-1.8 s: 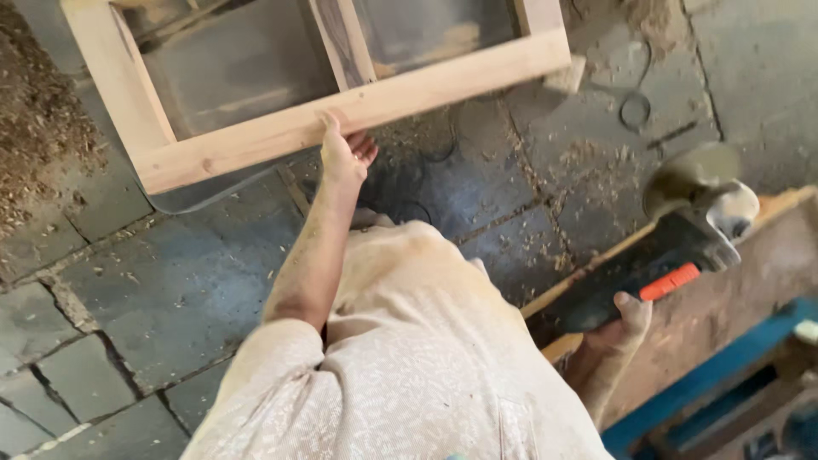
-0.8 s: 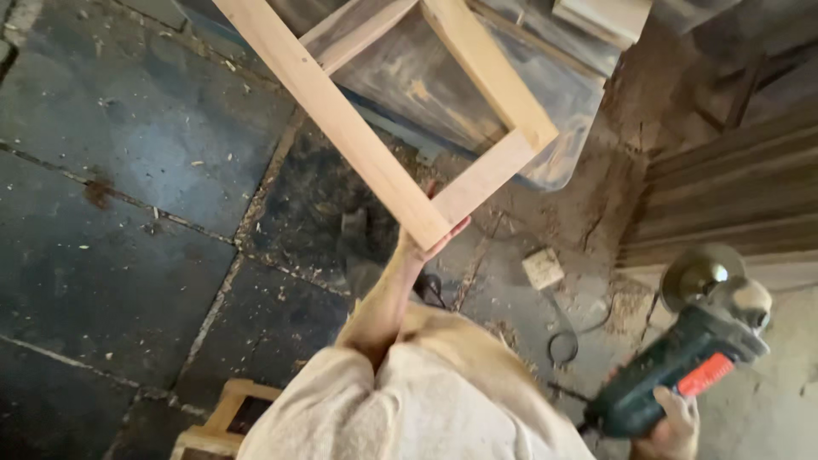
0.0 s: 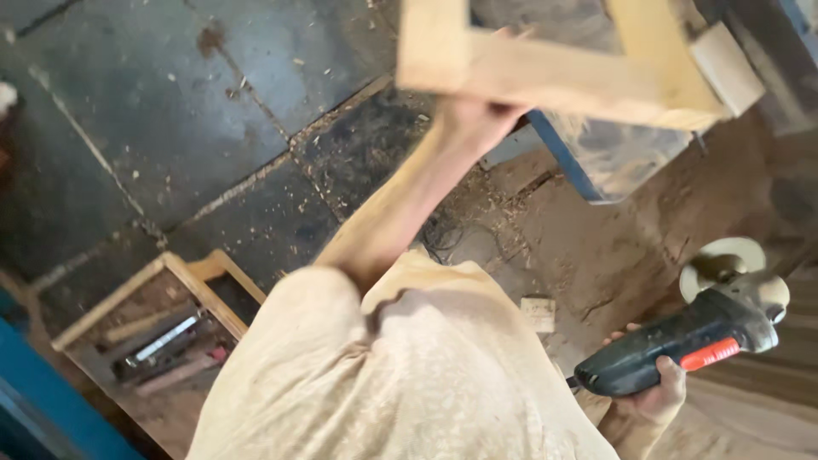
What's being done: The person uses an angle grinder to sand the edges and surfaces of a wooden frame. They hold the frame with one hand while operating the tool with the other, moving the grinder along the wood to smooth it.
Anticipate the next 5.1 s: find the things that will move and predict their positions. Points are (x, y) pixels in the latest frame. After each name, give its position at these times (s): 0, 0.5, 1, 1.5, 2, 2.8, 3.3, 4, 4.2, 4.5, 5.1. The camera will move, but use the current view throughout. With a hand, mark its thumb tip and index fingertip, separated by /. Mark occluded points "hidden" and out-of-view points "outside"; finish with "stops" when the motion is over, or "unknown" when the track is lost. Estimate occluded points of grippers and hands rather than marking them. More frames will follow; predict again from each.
wooden frame with crossbar: (543, 45) (601, 11) (568, 10) outside outside outside outside (564, 38) (563, 34) (588, 78) (673, 128)
angle grinder with orange switch: (690, 339) (688, 324) (682, 332) (660, 346) (665, 345) (665, 351) (657, 347) (682, 438) (670, 431) (658, 394) (639, 374)
left hand: (464, 45)/(506, 40) outside outside outside outside outside unknown
right hand: (665, 364)/(641, 334) (659, 352)/(636, 321) (655, 354)/(631, 324) (633, 362)/(634, 342) (633, 358)/(638, 335) (631, 362)/(637, 338) (628, 362)/(630, 338) (650, 450)/(651, 429) (640, 443)/(643, 421) (629, 409)/(632, 388) (606, 383)/(607, 364)

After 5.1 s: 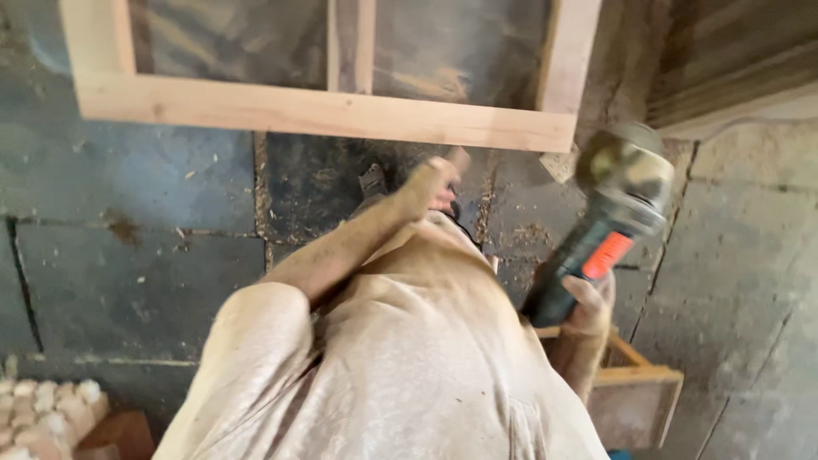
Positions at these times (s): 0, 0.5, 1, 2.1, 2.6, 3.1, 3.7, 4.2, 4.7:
angle grinder with orange switch: (598, 236) (560, 183) (511, 133) (213, 9) (280, 26) (294, 29) (383, 68) (317, 7) (384, 55)
left hand: (460, 157)/(466, 169) (566, 222)/(552, 168) (530, 167)/(508, 129) (218, 8)/(210, 0) (294, 25)/(275, 17) (314, 34)/(296, 28) (403, 79)/(379, 56) (339, 20)/(321, 3) (404, 67)/(383, 48)
right hand: (570, 278)/(565, 250) (530, 232)/(532, 201) (484, 188)/(482, 160) (237, 83)/(239, 36) (294, 92)/(294, 55) (310, 99)/(309, 58) (378, 135)/(377, 101) (323, 80)/(329, 40) (381, 119)/(385, 87)

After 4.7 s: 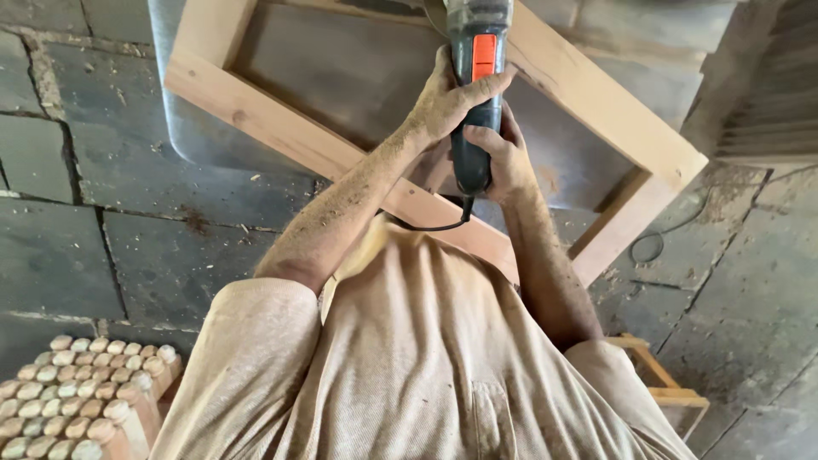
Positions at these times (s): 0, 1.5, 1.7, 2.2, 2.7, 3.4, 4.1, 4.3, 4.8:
angle grinder with orange switch: (478, 64) (456, 24) (425, 1) (563, 124) (649, 187) (514, 45) (518, 71) (554, 136) (576, 203)
left hand: (501, 79)/(473, 53) (480, 36)/(455, 13) (446, 5)/outside (587, 140)/(566, 110) (666, 211)/(660, 166) (538, 66)/(512, 33) (540, 88)/(518, 49) (568, 145)/(562, 147) (586, 209)/(588, 202)
right hand: (470, 132)/(473, 95) (455, 97)/(465, 68) (430, 65)/(437, 34) (544, 174)/(545, 157) (620, 220)/(610, 207) (497, 101)/(491, 87) (496, 126)/(498, 111) (512, 179)/(526, 162) (515, 240)/(546, 224)

